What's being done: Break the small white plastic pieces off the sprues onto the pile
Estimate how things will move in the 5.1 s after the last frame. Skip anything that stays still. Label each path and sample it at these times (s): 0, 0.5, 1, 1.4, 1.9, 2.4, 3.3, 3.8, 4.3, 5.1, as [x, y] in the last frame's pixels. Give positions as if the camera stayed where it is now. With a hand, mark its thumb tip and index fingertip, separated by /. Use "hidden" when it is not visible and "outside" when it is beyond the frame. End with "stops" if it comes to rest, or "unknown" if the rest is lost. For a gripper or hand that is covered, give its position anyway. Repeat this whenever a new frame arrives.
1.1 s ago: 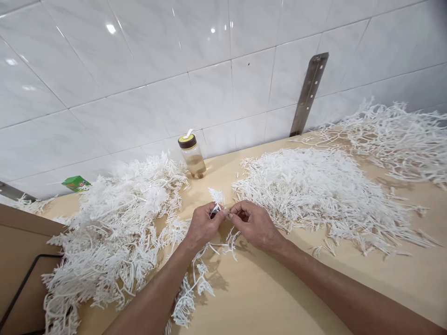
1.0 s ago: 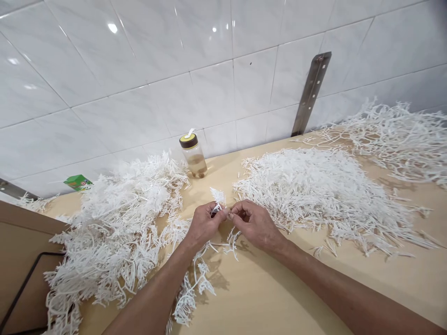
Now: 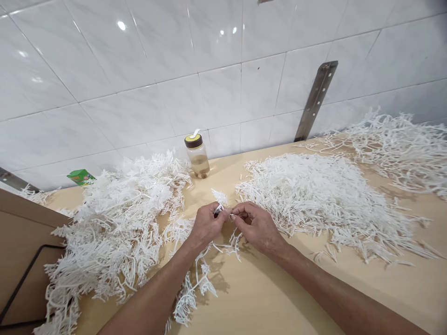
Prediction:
white branched plastic sprue: [221, 206] [224, 206] [223, 207] [228, 208] [215, 203] [221, 206] [218, 205] [210, 201] [219, 203] [219, 201]
small white plastic piece: hidden hidden hidden [235, 218] [262, 202] hidden hidden hidden hidden hidden
small white plastic piece: hidden hidden hidden hidden hidden hidden hidden hidden [233, 211] [263, 201]
left hand: [230, 210]/[222, 220] [232, 214]/[227, 222] [232, 213]/[227, 221] [225, 215]/[226, 220] [225, 205]/[219, 214] [231, 212]/[226, 219] [230, 210]/[223, 219] [220, 203]/[213, 214] [231, 209]/[225, 217] [231, 208]/[227, 203]
right hand: [235, 216]/[233, 217] [240, 221]/[235, 224] [238, 215]/[237, 220] [239, 221]/[237, 226] [255, 202]/[255, 204] [237, 216]/[235, 219] [234, 215]/[235, 222] [242, 213]/[241, 220] [238, 214]/[238, 216] [259, 202]/[256, 204]

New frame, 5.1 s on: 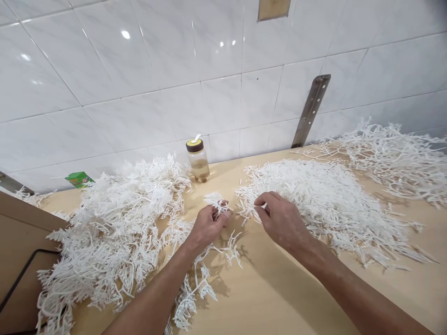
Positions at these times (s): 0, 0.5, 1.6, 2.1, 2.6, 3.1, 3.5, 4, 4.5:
white branched plastic sprue: [220, 206] [227, 204] [229, 208] [225, 206] [222, 210] stops
left hand: [232, 212]/[228, 207] [234, 209]/[229, 219] [241, 218]/[228, 230] [234, 211]/[227, 223] [237, 214]/[226, 229] [235, 214]/[225, 225] [236, 215]/[227, 225] [234, 216]/[226, 227] [236, 212]/[230, 218]
right hand: [260, 207]/[257, 209] [239, 213]/[238, 218] [238, 215]/[239, 210] [240, 210]/[243, 223] [237, 213]/[239, 220] [237, 216]/[238, 217] [238, 214]/[238, 218] [253, 206]/[249, 211] [240, 214]/[238, 220]

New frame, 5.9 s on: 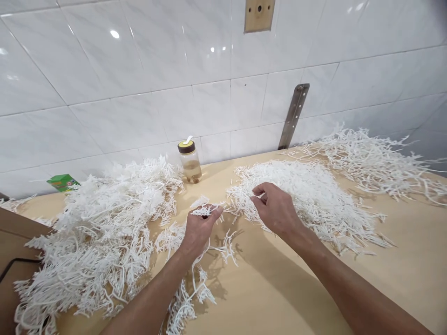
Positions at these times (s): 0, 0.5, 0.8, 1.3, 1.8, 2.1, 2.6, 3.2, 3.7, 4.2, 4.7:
white branched plastic sprue: [209, 208] [212, 211] [210, 210] [206, 208] [209, 211] [209, 209] [212, 210] [214, 218] [207, 210] stops
left hand: [222, 208]/[217, 217] [229, 210]/[224, 220] [225, 210]/[220, 220] [222, 206]/[216, 213] [224, 205]/[223, 214] [225, 205]/[219, 220] [229, 208]/[219, 221] [226, 217]/[228, 220] [224, 206]/[216, 215] [226, 208]/[219, 216] [226, 210]/[217, 223]
right hand: [255, 197]/[254, 197] [226, 213]/[230, 221] [226, 214]/[230, 220] [246, 203]/[245, 208] [227, 213]/[228, 220] [222, 214]/[227, 222] [225, 217]/[228, 219] [228, 222]/[227, 225] [255, 202]/[251, 200] [220, 219]/[225, 229] [223, 217]/[225, 228]

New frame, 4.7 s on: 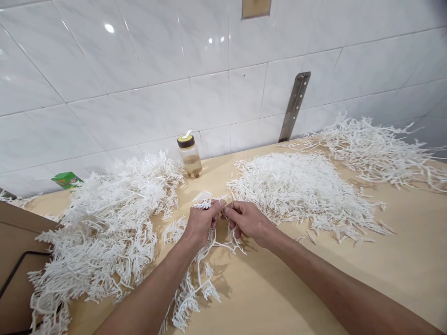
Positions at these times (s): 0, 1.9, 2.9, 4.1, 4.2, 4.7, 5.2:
white branched plastic sprue: [210, 202] [225, 213] [226, 215] [225, 218] [227, 221] [227, 225] [224, 218]
right hand: [223, 209]/[225, 219] [233, 207]/[233, 211] [236, 216]/[231, 207] [229, 214]/[229, 209] [230, 213]/[229, 207] [232, 210]/[230, 210] [229, 211]/[227, 206]

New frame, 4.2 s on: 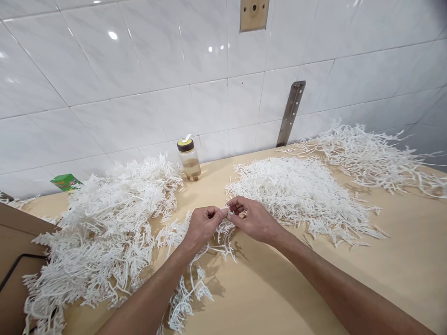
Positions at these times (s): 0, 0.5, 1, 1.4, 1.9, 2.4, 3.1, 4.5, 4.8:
white branched plastic sprue: [225, 224] [226, 229] [222, 221] [221, 220] [220, 224] [227, 222] [226, 219] [225, 234] [227, 235]
left hand: [230, 208]/[223, 223] [233, 215]/[230, 213] [228, 208]/[225, 208] [226, 207]/[222, 201] [227, 206]/[222, 207] [229, 214]/[225, 214] [227, 210]/[225, 212] [229, 216]/[226, 222] [229, 218]/[231, 220]
right hand: [228, 216]/[227, 210] [230, 214]/[229, 213] [228, 214]/[226, 210] [227, 217]/[232, 220] [228, 211]/[228, 214] [230, 207]/[231, 211] [227, 203]/[230, 211] [228, 211]/[228, 208] [230, 214]/[230, 218]

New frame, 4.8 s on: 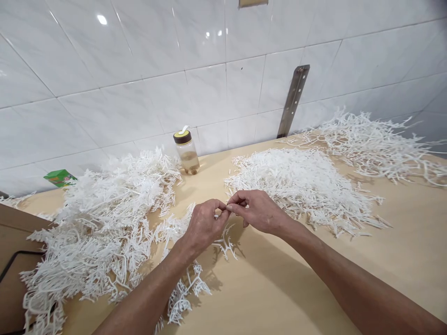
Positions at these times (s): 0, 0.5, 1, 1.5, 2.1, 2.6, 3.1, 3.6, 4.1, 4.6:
small white plastic piece: hidden hidden hidden hidden hidden hidden hidden hidden [230, 212] [260, 178]
right hand: [229, 207]/[229, 211] [234, 205]/[233, 213] [237, 204]/[235, 212] [239, 202]/[234, 208] [237, 203]/[233, 209] [245, 202]/[237, 205] [235, 199]/[233, 201] [235, 205]/[232, 210] [236, 209]/[233, 214] [258, 182]/[254, 181]

